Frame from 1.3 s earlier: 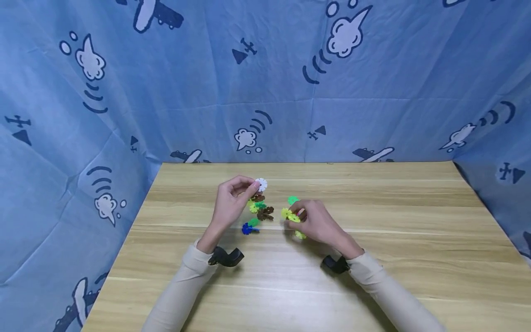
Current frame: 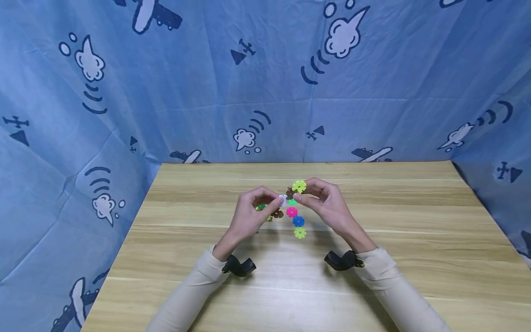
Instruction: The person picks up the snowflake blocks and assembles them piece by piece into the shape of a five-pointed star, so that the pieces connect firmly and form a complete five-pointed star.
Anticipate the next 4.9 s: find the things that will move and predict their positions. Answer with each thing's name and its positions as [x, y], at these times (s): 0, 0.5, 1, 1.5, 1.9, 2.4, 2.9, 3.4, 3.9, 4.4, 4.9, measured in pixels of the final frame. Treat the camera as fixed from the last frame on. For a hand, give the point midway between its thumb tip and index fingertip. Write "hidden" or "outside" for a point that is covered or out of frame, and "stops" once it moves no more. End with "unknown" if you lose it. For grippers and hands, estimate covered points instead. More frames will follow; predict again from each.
white, brown and yellow snowflake block chain: [276, 210] [274, 211] [275, 211] [276, 210] [272, 216] [274, 216] [272, 219] stops
yellow and brown snowflake block cluster: [296, 189] [293, 190] [294, 190] [293, 188] [311, 177] [292, 192] [291, 196] [288, 197] stops
right hand: [303, 193] [300, 194] [300, 195] [301, 191] [316, 180] [300, 197] [298, 201] [295, 203] [293, 205] [302, 197] [300, 198]

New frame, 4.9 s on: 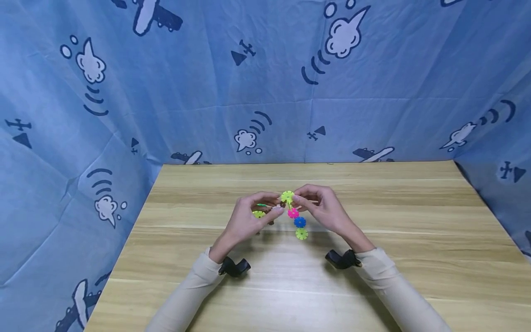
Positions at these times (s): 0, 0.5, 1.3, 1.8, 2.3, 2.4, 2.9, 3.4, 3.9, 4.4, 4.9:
white, brown and yellow snowflake block chain: [270, 221] [266, 221] [252, 216] [259, 216] [270, 221] [272, 222] [278, 223] [280, 223] [281, 221] [284, 221] [289, 221]
yellow and brown snowflake block cluster: [286, 199] [275, 198] [247, 191] [251, 194] [262, 200] [264, 201] [267, 202] [269, 203] [270, 203] [269, 203] [272, 210]
single yellow snowflake block: [301, 234] [301, 234] [302, 232] [301, 224] [287, 203] [285, 204] [285, 206] [286, 207] [284, 205] stops
left hand: [291, 204] [285, 204] [262, 196] [266, 198] [278, 203] [280, 204] [283, 206] [284, 204] stops
right hand: [301, 199] [303, 204] [309, 232] [313, 225] [300, 206] [298, 206] [298, 207] [299, 209] [299, 206] stops

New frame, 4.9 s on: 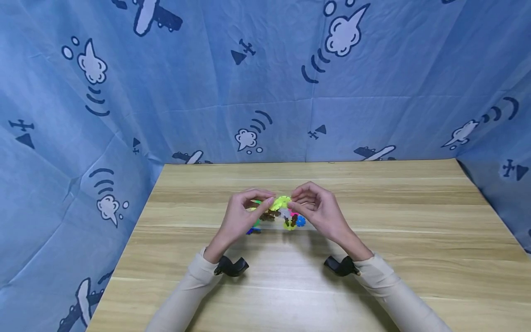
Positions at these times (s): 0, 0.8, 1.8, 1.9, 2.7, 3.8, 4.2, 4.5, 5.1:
white, brown and yellow snowflake block chain: [290, 220] [272, 212] [241, 200] [241, 200] [252, 208] [277, 215] [282, 215] [282, 215] [279, 220]
yellow and brown snowflake block cluster: [272, 209] [255, 203] [224, 194] [223, 195] [235, 201] [262, 210] [267, 212] [267, 211] [263, 212]
single yellow snowflake block: [283, 201] [265, 195] [230, 185] [229, 185] [242, 191] [271, 201] [275, 202] stops
brown snowflake block cluster: [265, 216] [265, 216] [265, 211] [264, 211] [284, 191] [281, 186] [283, 188] stops
left hand: [284, 200] [270, 195] [235, 186] [235, 186] [248, 191] [278, 201] stops
right hand: [299, 202] [295, 194] [274, 208] [273, 210] [290, 196] [288, 190] [288, 192] stops

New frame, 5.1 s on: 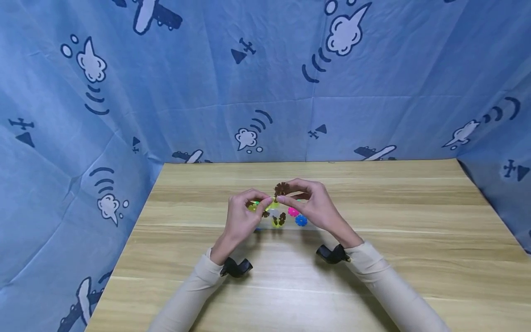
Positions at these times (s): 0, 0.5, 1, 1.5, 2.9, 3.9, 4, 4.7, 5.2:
yellow and brown snowflake block cluster: [263, 212] [266, 213] [267, 215] [262, 212] [253, 207] [259, 210] [260, 210] [268, 215] [269, 214]
single yellow snowflake block: [274, 205] [276, 204] [276, 207] [270, 206] [263, 198] [268, 200] [270, 201] [277, 205] [276, 204]
brown snowflake block cluster: [281, 190] [280, 187] [281, 191] [277, 194] [259, 181] [265, 184] [266, 185] [272, 188] [271, 188]
single light blue snowflake block: [301, 220] [301, 220] [301, 220] [301, 220] [302, 220] [296, 199] [295, 199] [290, 198] [288, 199]
left hand: [281, 200] [282, 200] [283, 200] [287, 201] [269, 187] [275, 191] [276, 192] [284, 196] [279, 185]
right hand: [287, 195] [296, 184] [295, 190] [292, 192] [312, 221] [306, 201] [305, 201] [300, 200] [299, 200]

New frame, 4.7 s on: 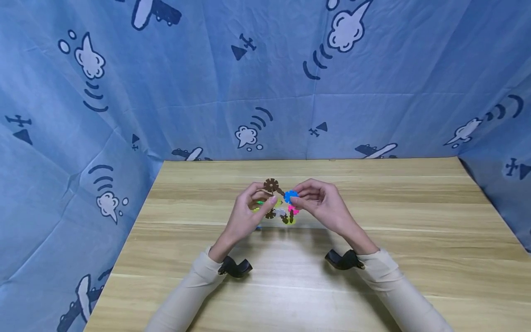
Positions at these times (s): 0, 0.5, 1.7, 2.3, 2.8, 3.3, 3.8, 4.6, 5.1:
white, brown and yellow snowflake block chain: [285, 218] [288, 220] [284, 221] [285, 219] [280, 221] [282, 224] [283, 220] [258, 212] [238, 205]
yellow and brown snowflake block cluster: [268, 213] [269, 213] [268, 215] [268, 213] [263, 213] [261, 215] [263, 219] [239, 212] [219, 209]
brown snowflake block cluster: [272, 186] [271, 186] [269, 191] [267, 189] [265, 192] [261, 199] [256, 203] [228, 196] [204, 194]
single light blue snowflake block: [290, 196] [288, 197] [285, 199] [284, 196] [281, 197] [277, 201] [274, 204] [247, 193] [224, 189]
blue and green snowflake block cluster: [257, 228] [257, 228] [257, 228] [257, 228] [257, 228] [257, 228] [257, 228] [257, 228] [246, 224]
left hand: [284, 194] [280, 184] [285, 195] [284, 194] [285, 198] [286, 201] [281, 204] [252, 193] [229, 188]
right hand: [301, 198] [299, 199] [295, 201] [296, 197] [294, 197] [291, 200] [286, 204] [286, 193] [263, 216]

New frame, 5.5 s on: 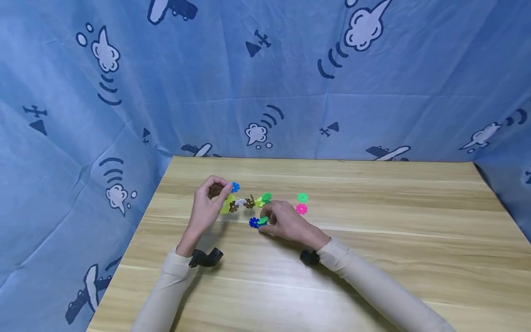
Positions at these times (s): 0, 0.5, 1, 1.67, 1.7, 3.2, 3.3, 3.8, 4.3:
white, brown and yellow snowflake block chain: [249, 203] [258, 207] [270, 214] [286, 220] [287, 220] [295, 216] stops
yellow and brown snowflake block cluster: [230, 206] [239, 209] [249, 214] [267, 219] [267, 219] [274, 214] stops
brown snowflake block cluster: [216, 191] [225, 192] [237, 195] [255, 199] [256, 199] stops
single light blue snowflake block: [235, 187] [244, 188] [257, 194] [276, 200] stops
blue and green snowflake block cluster: [257, 222] [278, 222] [294, 193] [296, 191] [296, 191] [298, 192] [297, 193] [295, 191] [291, 191]
left hand: [240, 185] [249, 187] [262, 193] [281, 199] [282, 199] [289, 197] [290, 198] [289, 197] [286, 196]
right hand: [269, 224] [285, 223] [297, 197] [299, 194] [299, 194] [301, 198] [301, 199] [298, 197] [306, 188]

